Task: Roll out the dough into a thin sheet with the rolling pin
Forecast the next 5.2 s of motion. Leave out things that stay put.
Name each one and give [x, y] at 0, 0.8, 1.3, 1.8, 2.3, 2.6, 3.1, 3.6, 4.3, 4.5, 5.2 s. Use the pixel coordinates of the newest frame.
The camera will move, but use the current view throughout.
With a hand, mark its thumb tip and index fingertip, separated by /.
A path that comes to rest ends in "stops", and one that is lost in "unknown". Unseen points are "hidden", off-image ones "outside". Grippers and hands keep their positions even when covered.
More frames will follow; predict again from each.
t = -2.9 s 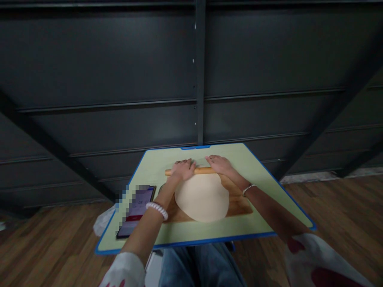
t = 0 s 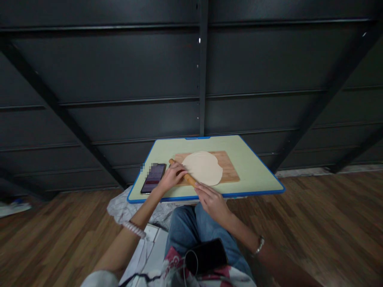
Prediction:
wooden rolling pin: [188, 178] [190, 177] [191, 178] [189, 179] [201, 179] [204, 177] [201, 167] [199, 159] [198, 161] [198, 162] [199, 169]
left hand: [187, 172]/[188, 171] [183, 178]/[186, 170] [185, 171]/[188, 172] [184, 174]/[187, 174] [181, 177]/[183, 173] [186, 179]/[188, 175] [193, 166]/[187, 159] [189, 146]/[185, 145] [184, 154]/[180, 149] [184, 156]/[182, 151] [194, 178]/[187, 167]
right hand: [201, 195]/[192, 189] [202, 188]/[195, 181] [208, 190]/[203, 184] [206, 193]/[205, 188] [216, 186]/[211, 177] [225, 181]/[218, 174] [209, 165]/[210, 154] [203, 145]/[205, 143] [203, 149]/[204, 147] [203, 151]/[203, 148] [210, 167]/[208, 159]

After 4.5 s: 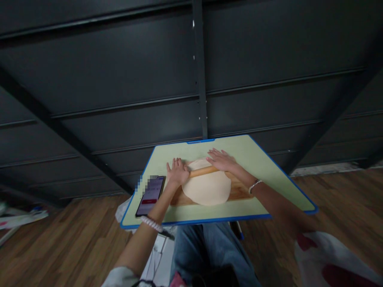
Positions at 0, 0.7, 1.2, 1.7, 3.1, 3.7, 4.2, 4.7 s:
wooden rolling pin: [202, 171] [203, 183] [206, 178] [204, 167] [207, 173] [207, 180] [239, 165] [251, 182]
flat round dough sheet: [206, 182] [206, 181] [208, 182] [207, 184] [209, 181] [205, 181] [206, 176] [217, 192]
left hand: [185, 166]/[183, 159] [197, 195]/[188, 181] [200, 173]/[190, 162] [201, 155]/[197, 160] [202, 171]/[199, 162] [211, 209]/[210, 185] [208, 190]/[212, 188] [238, 201]/[243, 204]
right hand: [207, 159]/[208, 153] [216, 180]/[213, 168] [215, 178]/[214, 165] [210, 155]/[216, 160] [213, 171]/[215, 164] [216, 183]/[218, 176] [234, 177]/[236, 177] [240, 179]/[238, 187]

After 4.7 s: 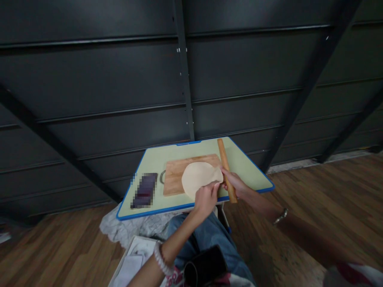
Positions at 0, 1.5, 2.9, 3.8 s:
wooden rolling pin: [226, 169] [228, 157] [209, 154] [194, 151]
flat round dough sheet: [201, 179] [211, 181] [193, 173] [193, 172]
left hand: [217, 184]/[221, 187] [199, 160]/[196, 158] [171, 166]/[172, 168] [184, 169]/[181, 162]
right hand: [218, 168]/[218, 174] [226, 168]/[227, 168] [210, 162]/[214, 162] [199, 150]/[197, 149]

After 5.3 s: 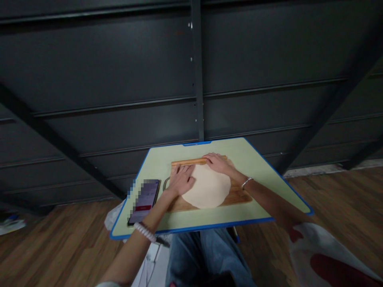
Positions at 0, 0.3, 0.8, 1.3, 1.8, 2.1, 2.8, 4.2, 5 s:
flat round dough sheet: [205, 185] [205, 185] [205, 185] [205, 185] [205, 185] [205, 185] [203, 184] [200, 151] [205, 184]
left hand: [191, 177]/[195, 166] [193, 172]/[196, 168] [190, 171]/[193, 163] [197, 176]/[196, 166] [190, 180]/[185, 170] [185, 182]/[181, 172] [207, 206]/[205, 186] [187, 140]/[187, 143] [178, 173]/[181, 175]
right hand: [206, 160]/[202, 158] [206, 160]/[203, 158] [211, 162]/[207, 158] [204, 176]/[200, 166] [216, 177]/[216, 166] [222, 177]/[223, 165] [213, 208]/[208, 183] [213, 140]/[210, 139] [226, 163]/[221, 164]

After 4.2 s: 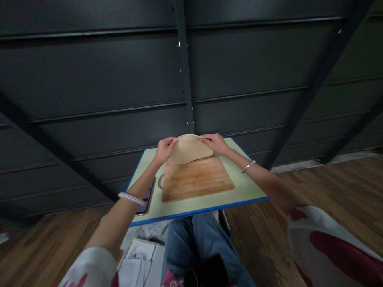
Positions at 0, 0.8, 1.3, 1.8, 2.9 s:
flat round dough sheet: [190, 148] [195, 177] stops
left hand: [178, 139]/[179, 142] [171, 169]/[174, 172] unknown
right hand: [201, 139]/[198, 139] [213, 158]/[210, 160] [202, 154]/[202, 153] [204, 160]/[205, 160] [208, 160]/[210, 160]

